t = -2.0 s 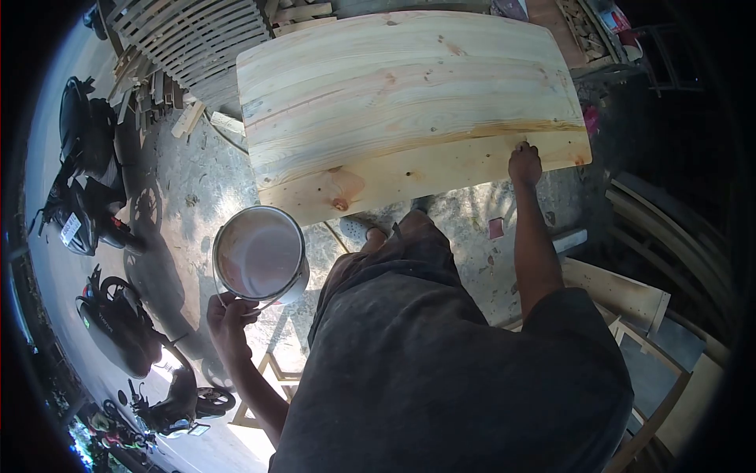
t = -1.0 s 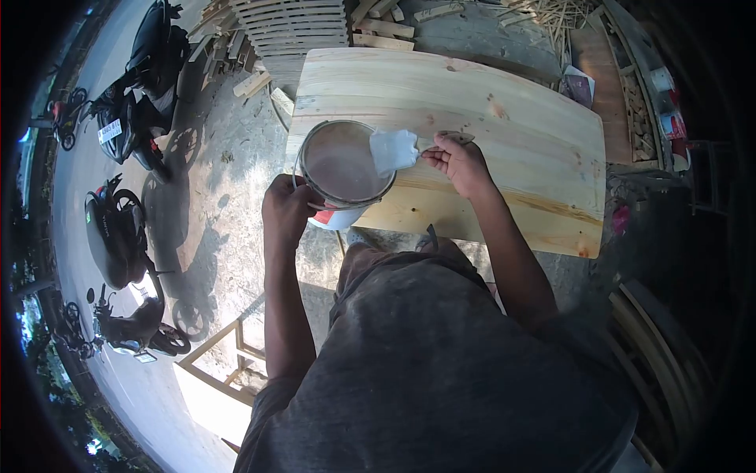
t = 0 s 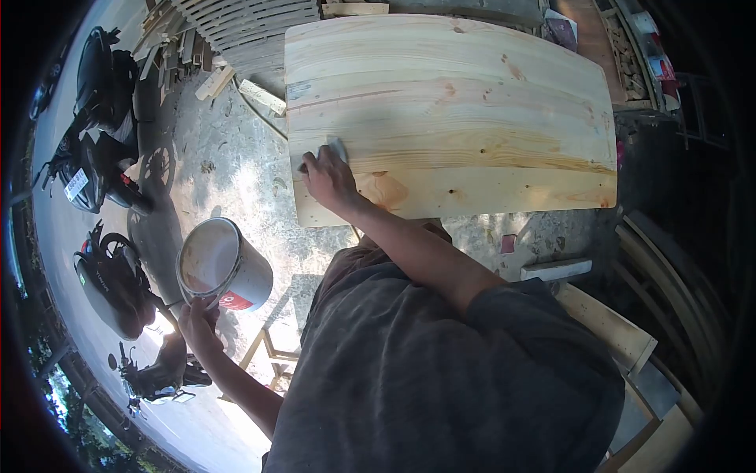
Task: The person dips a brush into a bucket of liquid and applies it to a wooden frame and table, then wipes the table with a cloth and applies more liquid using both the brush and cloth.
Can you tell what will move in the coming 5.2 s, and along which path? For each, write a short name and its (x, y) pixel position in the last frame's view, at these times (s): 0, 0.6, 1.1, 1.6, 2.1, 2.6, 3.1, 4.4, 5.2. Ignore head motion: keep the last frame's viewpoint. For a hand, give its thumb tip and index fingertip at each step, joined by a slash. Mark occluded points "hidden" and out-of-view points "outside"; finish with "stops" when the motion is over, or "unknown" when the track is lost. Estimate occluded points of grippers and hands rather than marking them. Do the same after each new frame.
white paint bucket with red label: (224, 265) (206, 238) (212, 246) (212, 210) (218, 230) (343, 167) (533, 151) (571, 133) (550, 117)
paintbrush with white head and wooden handle: (332, 153) (475, 156) (305, 166) (536, 180) (285, 134) (582, 157) (569, 161) (633, 184) (527, 105)
left hand: (198, 297)/(202, 297) (187, 281)/(187, 274) (184, 279)/(185, 277) (184, 249)/(186, 245) (184, 268)/(185, 266) (278, 215)/(279, 218) (532, 165)/(524, 166) (573, 147)/(563, 143) (531, 126)/(521, 119)
right hand: (306, 170)/(309, 163) (468, 159)/(476, 160) (303, 166)/(307, 160) (546, 176)/(550, 175) (282, 146)/(284, 142) (593, 153)/(592, 153) (554, 176)/(557, 174) (638, 185)/(637, 183) (527, 102)/(528, 100)

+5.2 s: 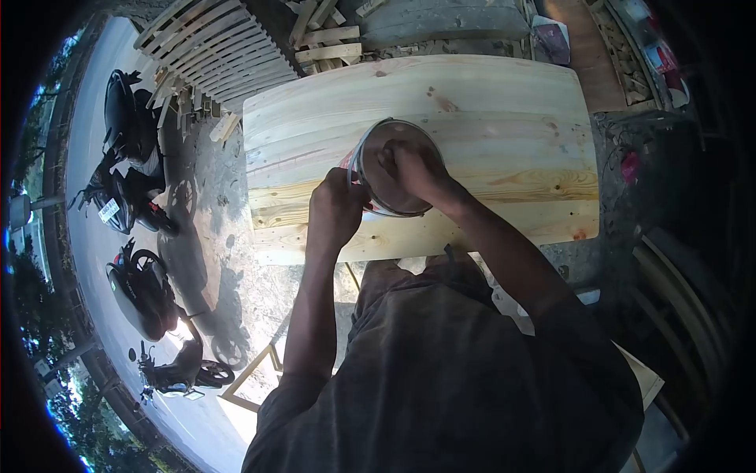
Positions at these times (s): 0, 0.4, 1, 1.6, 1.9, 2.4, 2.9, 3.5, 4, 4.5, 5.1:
white paint bucket with red label: (393, 169) (345, 165) (233, 241) (217, 278) (207, 282) (216, 304) (215, 237) (363, 166) (418, 159) (417, 166) (405, 171)
paintbrush with white head and wooden handle: (389, 156) (415, 129) (523, 146) (371, 164) (380, 150) (248, 186) (501, 155) (496, 171) (546, 176) (527, 156) (547, 178)
left hand: (355, 189)/(356, 181) (304, 185)/(311, 183) (208, 274)/(210, 269) (196, 305)/(198, 304) (196, 315)/(196, 310) (198, 329)/(199, 326) (186, 272)/(191, 267) (304, 184)/(305, 187) (370, 179)/(370, 178) (372, 190)/(372, 187) (361, 205)/(361, 200)
right hand: (387, 154)/(391, 150) (449, 117)/(445, 118) (513, 149)/(517, 148) (385, 157)/(386, 154) (357, 150)/(362, 147) (246, 186)/(247, 182) (514, 150)/(515, 149) (502, 172)/(502, 169) (527, 197)/(529, 196) (513, 171)/(514, 168) (528, 188)/(532, 186)

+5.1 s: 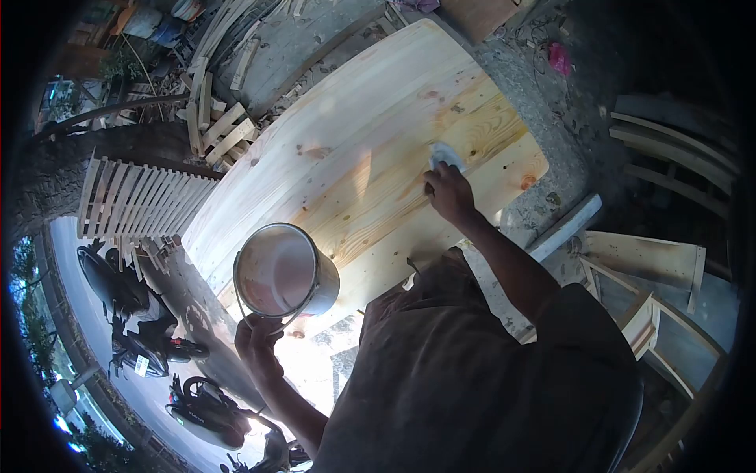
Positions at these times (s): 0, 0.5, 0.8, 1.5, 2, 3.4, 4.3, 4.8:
white paint bucket with red label: (285, 271) (276, 291) (261, 281) (228, 308) (250, 345) (245, 306) (219, 379) (190, 356)
paintbrush with white head and wooden handle: (443, 163) (275, 261) (263, 252) (448, 71) (272, 207) (436, 119) (192, 341) (183, 344)
left hand: (263, 323)/(264, 317) (264, 318)/(263, 312) (248, 308)/(253, 302) (219, 354)/(217, 349) (234, 383)/(236, 381) (221, 351)/(225, 349) (217, 400)/(218, 397) (192, 375)/(192, 369)
right hand: (428, 187)/(430, 183) (276, 271)/(276, 265) (263, 244)/(265, 240) (434, 84)/(438, 80) (276, 204)/(276, 200) (447, 111)/(446, 112) (188, 331)/(190, 328) (181, 343)/(184, 339)

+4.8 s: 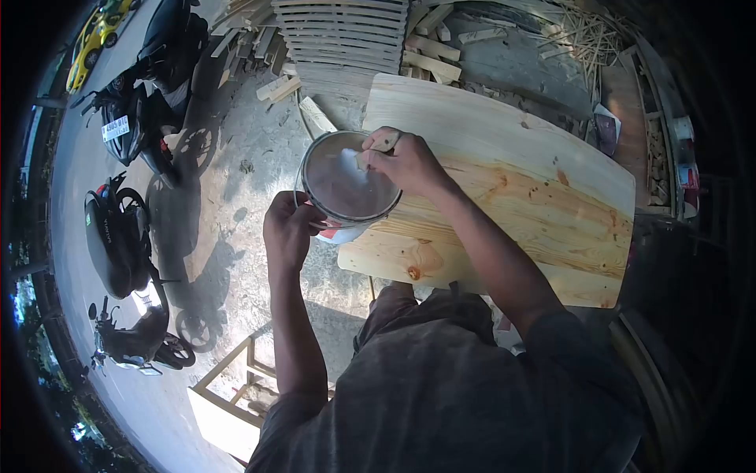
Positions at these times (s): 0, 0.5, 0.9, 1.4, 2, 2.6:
white paint bucket with red label: (350, 183) (317, 165) (272, 217) (271, 238) (280, 211) (325, 211)
paintbrush with white head and wooden handle: (361, 160) (402, 144) (563, 183) (364, 139) (560, 180) (432, 130)
left hand: (310, 207)/(311, 199) (279, 193)/(280, 187) (243, 243)/(242, 239) (241, 268)/(239, 264) (247, 243)/(245, 239) (287, 242)/(282, 238)
right hand: (369, 155)/(370, 156) (420, 142)/(418, 142) (565, 176)/(567, 175) (367, 140)/(369, 137) (569, 174)/(571, 173) (439, 127)/(440, 124)

